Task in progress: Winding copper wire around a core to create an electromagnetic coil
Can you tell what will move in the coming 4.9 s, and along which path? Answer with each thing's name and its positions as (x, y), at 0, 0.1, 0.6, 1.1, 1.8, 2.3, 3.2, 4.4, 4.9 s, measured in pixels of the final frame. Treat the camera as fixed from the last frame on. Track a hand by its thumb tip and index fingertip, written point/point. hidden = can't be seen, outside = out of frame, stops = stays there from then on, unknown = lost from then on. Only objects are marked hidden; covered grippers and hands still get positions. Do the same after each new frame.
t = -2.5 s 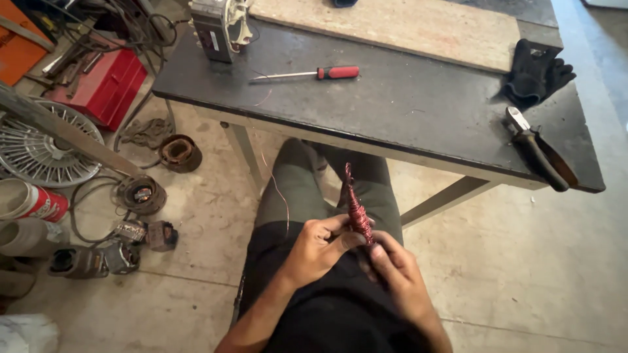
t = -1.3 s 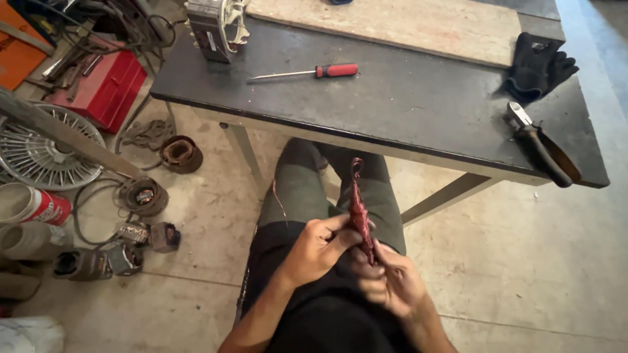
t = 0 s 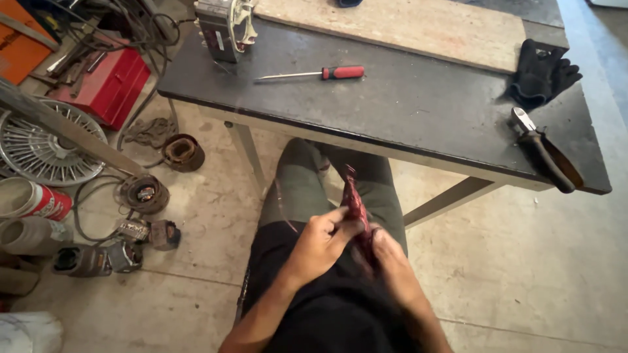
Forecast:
left hand: (362, 225)/(367, 225) (362, 221)/(364, 217) (367, 230)/(368, 228) (367, 232)/(368, 229) (360, 238)/(369, 236) (363, 237)/(368, 239) (368, 240)/(379, 235) (365, 223)/(357, 232) (362, 221)/(355, 225)
right hand: (372, 233)/(363, 245) (372, 232)/(360, 228) (375, 234)/(368, 240) (377, 240)/(363, 241) (377, 251)/(369, 270) (374, 247)/(368, 268) (379, 244)/(374, 267) (372, 232)/(363, 247) (368, 229)/(361, 247)

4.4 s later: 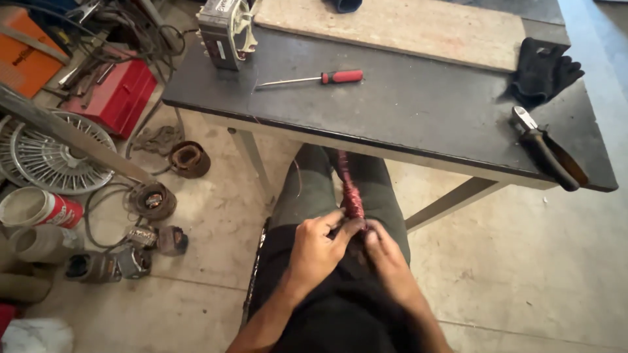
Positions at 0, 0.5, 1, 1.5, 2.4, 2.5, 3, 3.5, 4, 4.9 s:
wound copper wire coil: (355, 210) (352, 210) (356, 213) (349, 211) (314, 209) (314, 210) (320, 211) (320, 212) (307, 223) (314, 243)
left hand: (361, 225)/(354, 234) (359, 223)/(353, 227) (358, 226)/(360, 225) (347, 220)/(353, 219) (314, 220)/(323, 223) (314, 219)/(322, 221) (317, 220)/(333, 209) (319, 223)/(336, 214) (310, 232)/(325, 223) (323, 247)/(338, 236)
right hand: (369, 234)/(361, 248) (366, 231)/(360, 249) (371, 232)/(364, 257) (373, 230)/(363, 258) (373, 261)/(368, 258) (374, 256)/(370, 251) (393, 268)/(389, 265) (386, 270)/(385, 268) (378, 272)/(381, 263) (385, 253)/(392, 249)

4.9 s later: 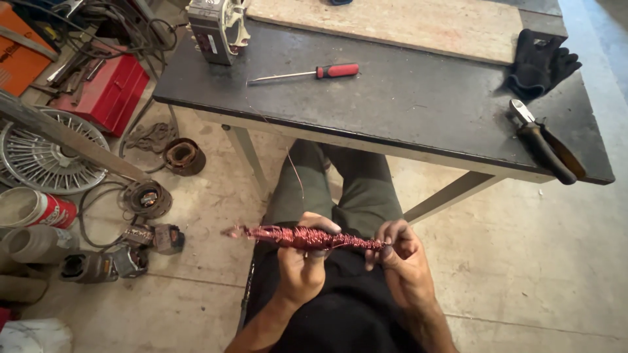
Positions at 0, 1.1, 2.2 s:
wound copper wire coil: (312, 239) (300, 224) (315, 225)
left hand: (321, 244)/(336, 232) (311, 230)/(318, 220) (318, 233)/(333, 226)
right hand: (383, 249)/(391, 245) (395, 243)/(380, 231) (392, 276)/(382, 297)

